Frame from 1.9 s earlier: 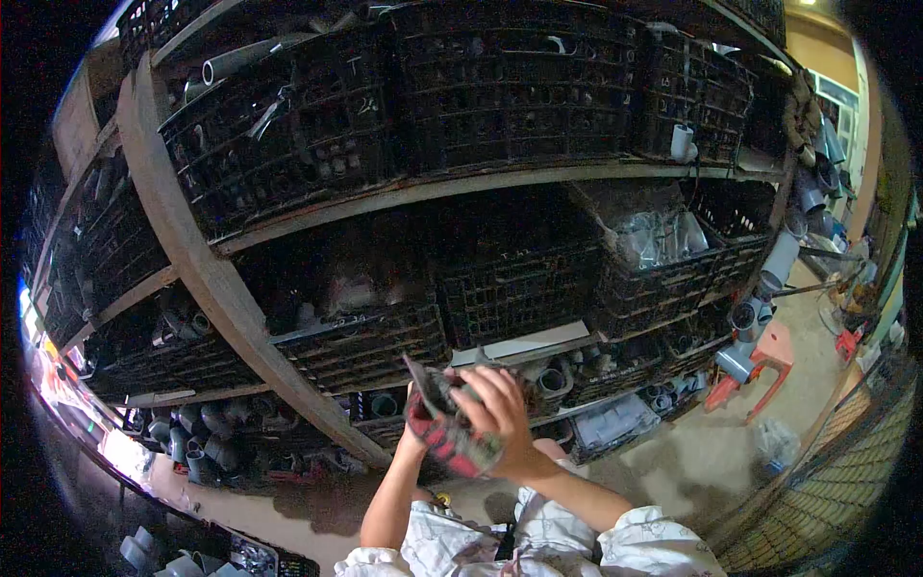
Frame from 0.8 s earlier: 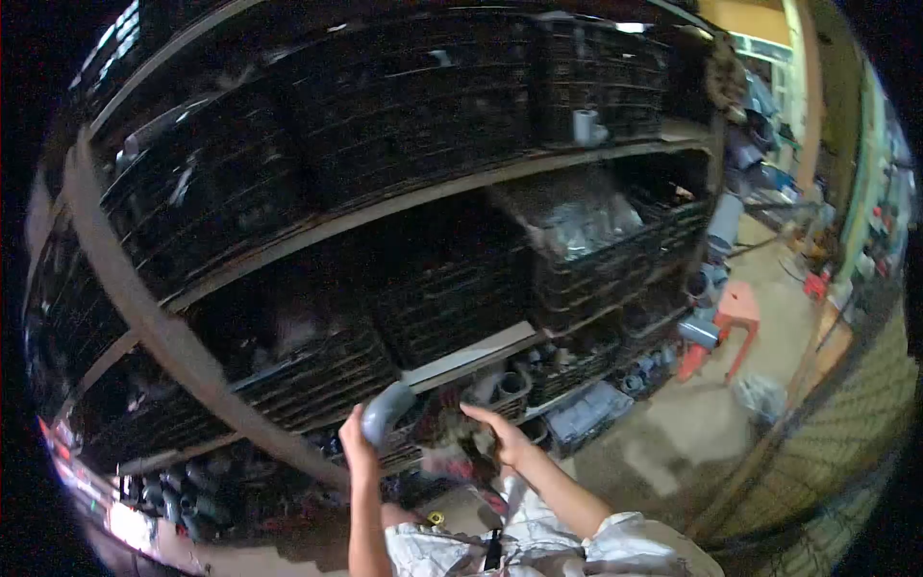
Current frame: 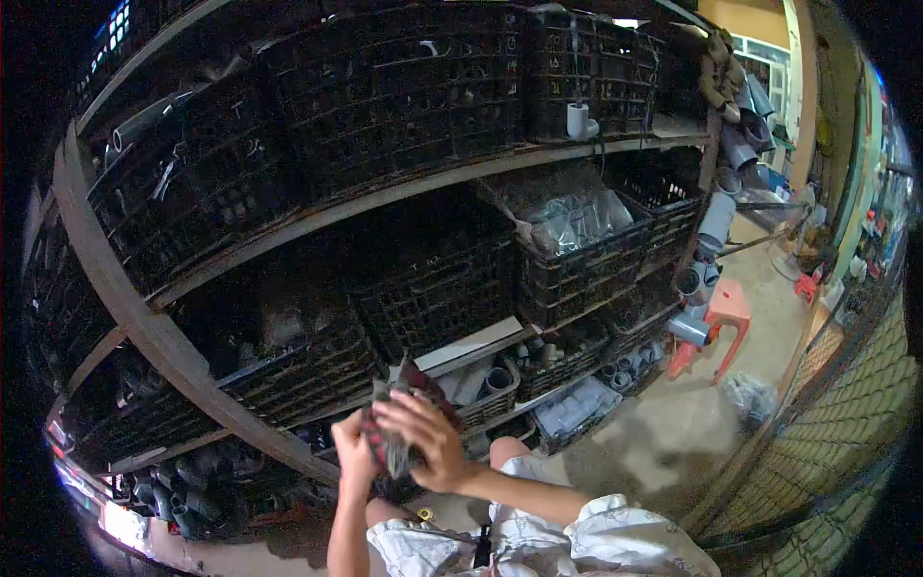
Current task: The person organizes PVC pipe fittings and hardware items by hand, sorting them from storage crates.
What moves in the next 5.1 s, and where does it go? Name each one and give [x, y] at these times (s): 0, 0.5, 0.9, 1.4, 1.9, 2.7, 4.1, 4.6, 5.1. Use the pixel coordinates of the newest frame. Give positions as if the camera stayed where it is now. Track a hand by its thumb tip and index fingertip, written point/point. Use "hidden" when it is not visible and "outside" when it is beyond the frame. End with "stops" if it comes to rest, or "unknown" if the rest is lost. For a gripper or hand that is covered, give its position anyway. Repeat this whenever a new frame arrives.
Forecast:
red and grey patterned rag: [398, 418] [375, 424] [359, 425] [362, 443] [380, 421] [383, 418] [427, 387] [371, 463] [378, 445]
grey PVC elbow fitting: hidden hidden hidden hidden [373, 447] [375, 459] [391, 446] [400, 458] [409, 470]
left hand: [372, 412]/[383, 418] [348, 416]/[360, 421] [341, 414]/[353, 418] [357, 426]/[364, 431] [346, 419]/[356, 432] [352, 418]/[360, 432] [402, 472]/[382, 448] [376, 467]/[371, 461] [383, 463]/[391, 463]
right hand: [398, 453]/[383, 416] [381, 463]/[355, 420] [366, 462]/[347, 426] [369, 473]/[350, 441] [367, 439]/[355, 420] [381, 420]/[373, 420] [414, 409]/[409, 402] [383, 465]/[367, 438] [370, 439]/[387, 465]

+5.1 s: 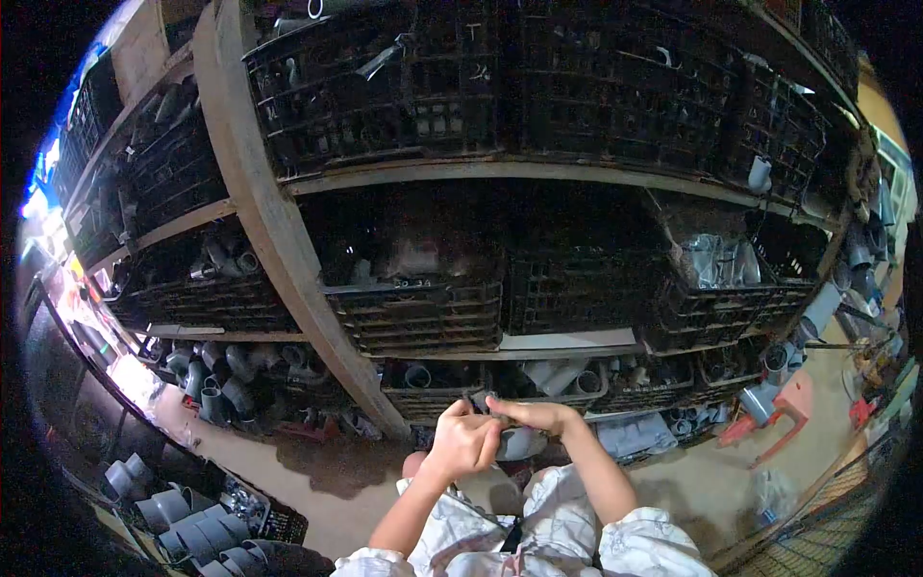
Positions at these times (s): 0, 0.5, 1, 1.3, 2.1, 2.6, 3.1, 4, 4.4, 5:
red and grey patterned rag: [487, 407] [501, 383] [505, 432] [542, 434] [526, 478] [520, 466] [519, 468] [524, 466] [526, 468] [531, 466]
grey PVC elbow fitting: [516, 441] [496, 430] [479, 383] [455, 291] hidden hidden hidden hidden hidden hidden
left hand: [495, 427]/[499, 430] [482, 414]/[490, 416] [439, 373]/[469, 382] [419, 274]/[431, 290] [446, 272]/[441, 261] [448, 273]/[442, 255] [453, 268]/[446, 248] [450, 259]/[439, 225] [454, 245]/[443, 219] [437, 246]/[432, 239]
right hand: [488, 399]/[482, 428] [499, 398]/[514, 399] [499, 451]/[498, 431] [563, 425]/[562, 423] [540, 459]/[545, 447] [544, 444]/[552, 428] [542, 446]/[549, 430] [541, 449]/[547, 434] [538, 453]/[538, 443] [543, 454]/[537, 448]

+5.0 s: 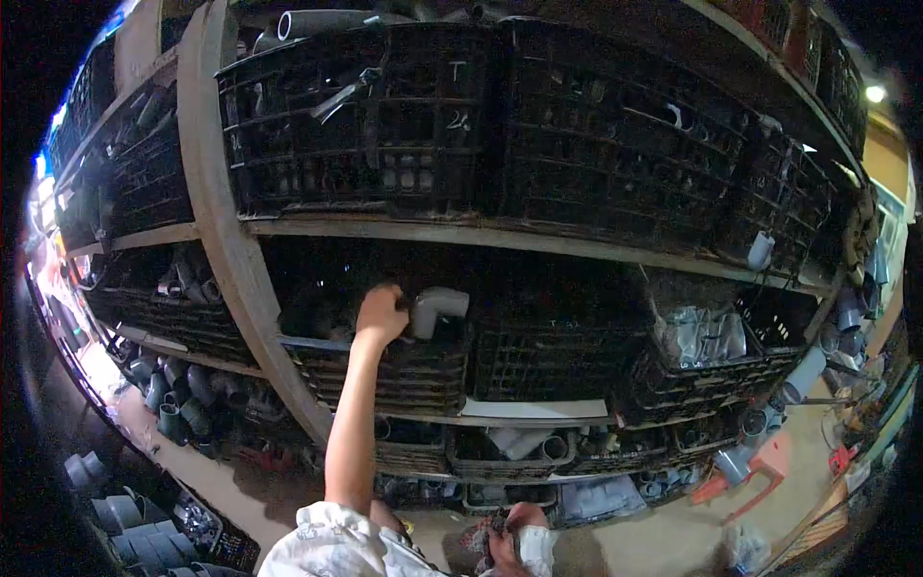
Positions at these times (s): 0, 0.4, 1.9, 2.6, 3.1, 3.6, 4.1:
red and grey patterned rag: [486, 535] [479, 534] [493, 460] [467, 463] [475, 468] [449, 515] [449, 523]
grey PVC elbow fitting: [436, 307] [381, 283] [438, 456] [464, 503] [454, 513] [403, 501] [402, 497]
left hand: [402, 305]/[398, 296] [357, 267]/[355, 274] [447, 464]/[417, 431] [460, 528]/[434, 497] [452, 533]/[427, 506] [419, 512]/[394, 488] [406, 501]/[393, 483]
right hand: [498, 525]/[494, 517] [512, 519]/[508, 511] [472, 458]/[464, 447] [514, 469]/[493, 469] [524, 483]/[497, 477] [430, 532]/[433, 511] [429, 536]/[424, 527]

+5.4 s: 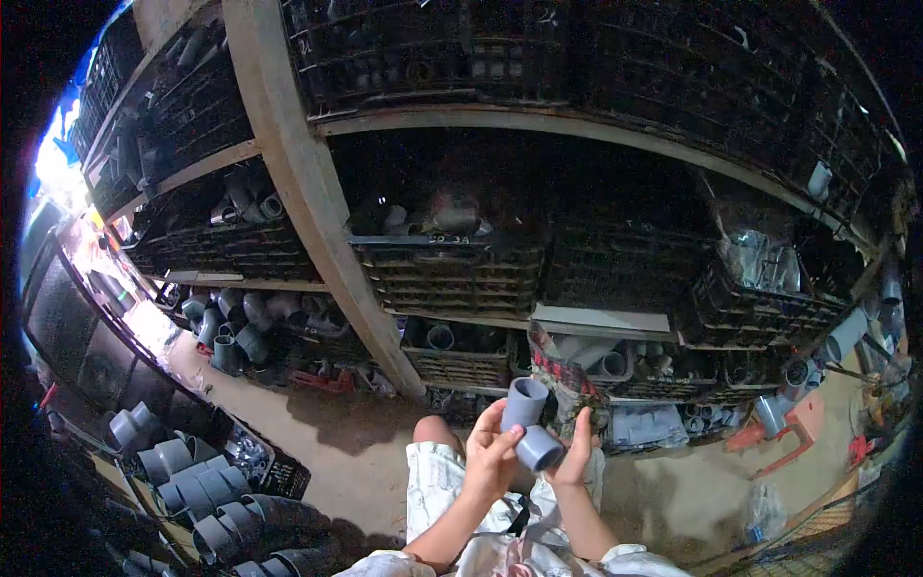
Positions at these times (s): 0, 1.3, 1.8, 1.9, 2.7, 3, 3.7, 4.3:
red and grey patterned rag: [567, 381] [561, 407] [550, 376] [545, 376] [495, 416] [514, 426] [529, 448] [589, 396]
grey PVC elbow fitting: [526, 424] [515, 435] [509, 407] [504, 408] [502, 391] [490, 395] [495, 406] [495, 409]
left hand: [518, 428]/[505, 401] [512, 408]/[526, 409] [522, 427]/[502, 384] [518, 429]/[499, 384] [473, 411]/[468, 384] [468, 408]/[481, 386] [474, 417]/[477, 385] [483, 413]/[482, 390]
right hand: [590, 407]/[559, 394] [542, 412]/[541, 392] [537, 380]/[532, 385] [532, 378]/[527, 382] [486, 451]/[478, 421] [499, 456]/[492, 433] [514, 455]/[524, 418] [582, 404]/[582, 387]

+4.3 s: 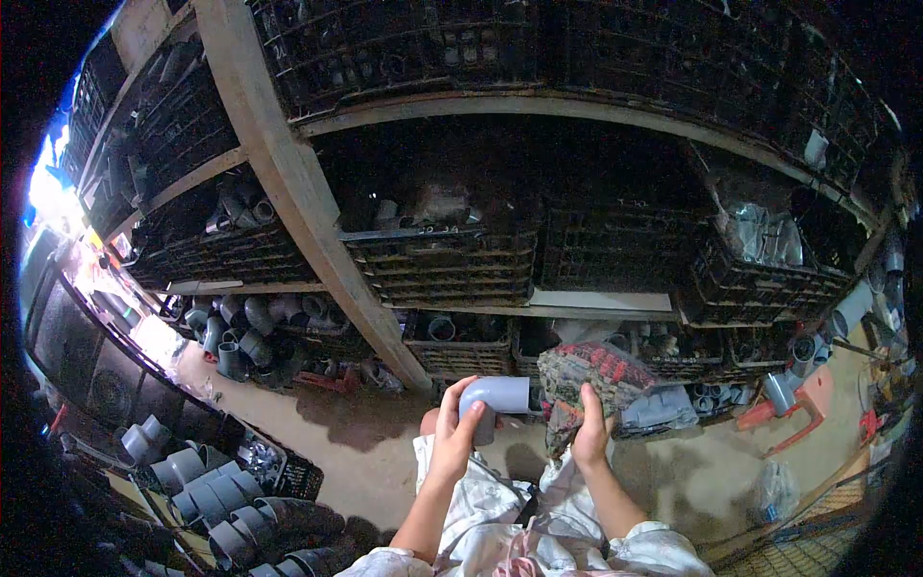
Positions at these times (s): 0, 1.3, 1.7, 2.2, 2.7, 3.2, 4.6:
red and grey patterned rag: [588, 381] [492, 420] [491, 421] [546, 417] [576, 427] [574, 426] [586, 431]
grey PVC elbow fitting: [490, 398] hidden hidden [463, 363] [407, 208] [396, 209] [396, 209]
left hand: [479, 403]/[479, 380] [466, 398]/[472, 381] [472, 403]/[479, 383] [439, 359]/[444, 341] [403, 199]/[402, 189] [479, 207]/[475, 200] [456, 173]/[420, 162]
right hand: [582, 390]/[582, 372] [501, 456]/[500, 410] [505, 470]/[502, 415] [545, 442]/[554, 403] [589, 429]/[594, 410] [587, 430]/[591, 413] [597, 430]/[599, 415]

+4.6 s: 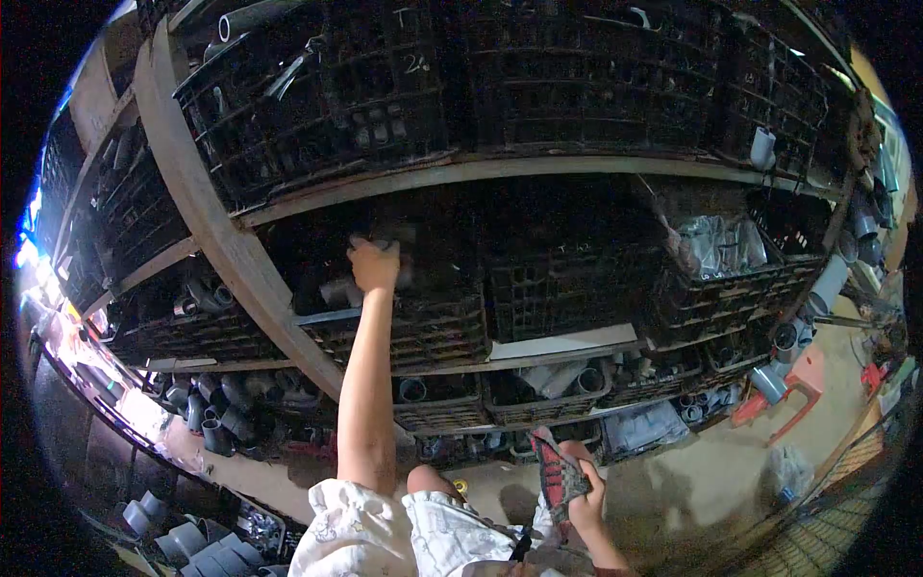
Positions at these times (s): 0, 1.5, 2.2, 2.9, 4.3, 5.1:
red and grey patterned rag: [560, 477] [549, 482] [561, 486] [507, 460] [530, 457] [537, 459]
grey PVC elbow fitting: hidden hidden [415, 259] [475, 465] [487, 455] [488, 453]
grey PVC elbow fitting: [387, 234] [406, 256] stops
left hand: [396, 244]/[361, 237] [435, 294]/[422, 282] [386, 272]/[374, 266] [481, 446]/[469, 432] [488, 475]/[465, 460] [494, 479]/[472, 463]
right hand: [570, 475]/[570, 460] [559, 480]/[556, 466] [571, 482]/[566, 470] [507, 464]/[499, 445] [516, 467]/[509, 469] [521, 469]/[519, 469]

